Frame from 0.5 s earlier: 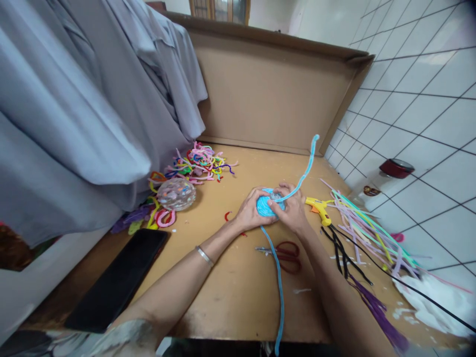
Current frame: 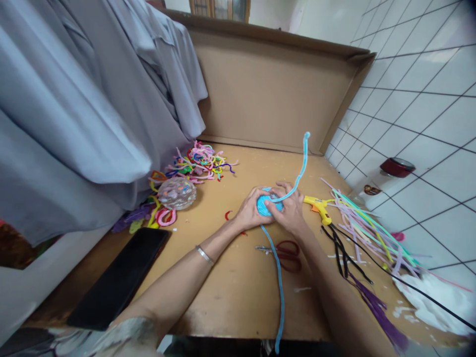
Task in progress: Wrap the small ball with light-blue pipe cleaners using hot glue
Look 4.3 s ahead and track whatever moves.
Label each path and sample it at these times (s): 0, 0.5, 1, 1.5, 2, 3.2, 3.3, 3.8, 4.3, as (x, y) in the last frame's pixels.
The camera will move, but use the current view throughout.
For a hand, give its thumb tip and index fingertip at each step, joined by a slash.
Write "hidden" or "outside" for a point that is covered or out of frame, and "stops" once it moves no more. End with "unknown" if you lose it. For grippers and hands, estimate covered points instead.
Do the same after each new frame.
yellow hot glue gun: (318, 205) (318, 205) (318, 205) (318, 205) (318, 205) (318, 205) (318, 205) (311, 201) (312, 188)
light-blue pipe cleaner: (303, 172) (296, 171) (283, 162) (293, 163) (285, 161) (276, 158) (278, 161) (267, 156) (263, 156)
left hand: (273, 218)/(269, 197) (273, 217)/(269, 194) (272, 217)/(272, 194) (272, 216)/(271, 194) (269, 204)/(271, 194) (277, 213)/(273, 197) (276, 212)/(272, 196) (271, 207)/(264, 191) (268, 201)/(260, 187)
right hand: (266, 202)/(267, 194) (270, 200)/(269, 192) (274, 196)/(270, 199) (273, 196)/(272, 201) (272, 197)/(269, 198) (273, 194)/(270, 196) (272, 194)/(269, 196) (306, 200)/(320, 202) (311, 194)/(320, 192)

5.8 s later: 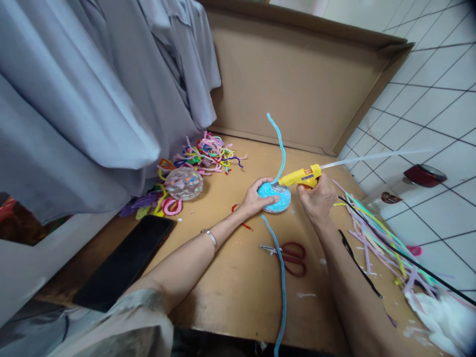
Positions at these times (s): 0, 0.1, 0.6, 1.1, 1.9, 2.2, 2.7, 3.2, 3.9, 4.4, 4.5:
yellow hot glue gun: (303, 177) (303, 176) (303, 176) (303, 176) (304, 176) (304, 176) (305, 176) (305, 177) (311, 195) (314, 197) (315, 198)
light-blue pipe cleaner: (282, 147) (278, 147) (282, 148) (284, 148) (288, 148) (285, 149) (288, 148) (289, 149) (295, 149) (303, 150) (304, 152)
right hand: (303, 185)/(310, 178) (303, 185)/(310, 178) (303, 185)/(309, 179) (303, 185)/(310, 179) (304, 185)/(310, 178) (305, 185)/(311, 178) (305, 185)/(311, 179) (305, 186)/(311, 177) (310, 200)/(319, 200) (293, 190)/(298, 181) (287, 189)/(288, 178)

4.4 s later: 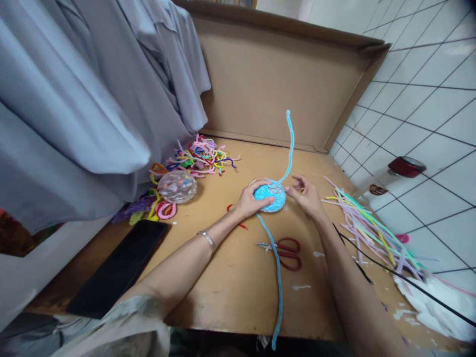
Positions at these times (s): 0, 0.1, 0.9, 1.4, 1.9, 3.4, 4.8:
light-blue pipe cleaner: (292, 148) (293, 150) (286, 156) (288, 157) (289, 158) (291, 156) (297, 159)
right hand: (285, 187)/(290, 178) (278, 186)/(280, 176) (274, 190)/(275, 193) (274, 191)/(274, 194) (274, 191)/(274, 194) (274, 190)/(274, 193) (276, 190)/(272, 190)

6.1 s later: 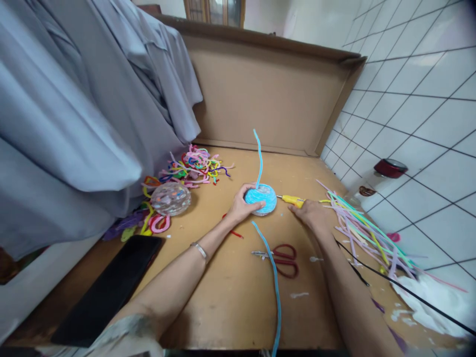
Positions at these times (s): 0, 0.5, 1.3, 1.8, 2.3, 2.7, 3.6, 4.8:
yellow hot glue gun: (295, 201) (308, 181) (288, 184) (290, 181) (289, 178) stops
light-blue pipe cleaner: (260, 159) (266, 163) (271, 164) stops
right hand: (292, 204)/(304, 209) (304, 189)/(311, 188) (291, 193)/(295, 191) (292, 190)/(297, 189) (291, 185)/(295, 183) stops

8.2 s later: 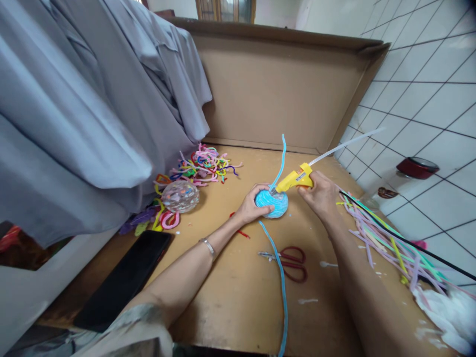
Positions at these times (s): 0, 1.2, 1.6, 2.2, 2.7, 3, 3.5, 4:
yellow hot glue gun: (297, 178) (303, 187) (302, 196) hidden hidden hidden hidden hidden
light-blue pipe cleaner: (283, 163) (281, 162) (288, 160) (302, 159) (309, 168) (306, 172) (299, 179) (298, 185)
right hand: (302, 186)/(305, 187) (303, 193)/(310, 193) (299, 198)/(314, 198) (281, 189)/(282, 192) (282, 197)/(282, 197) (280, 198)/(280, 197) (280, 200)/(277, 200) (281, 201)/(277, 201)

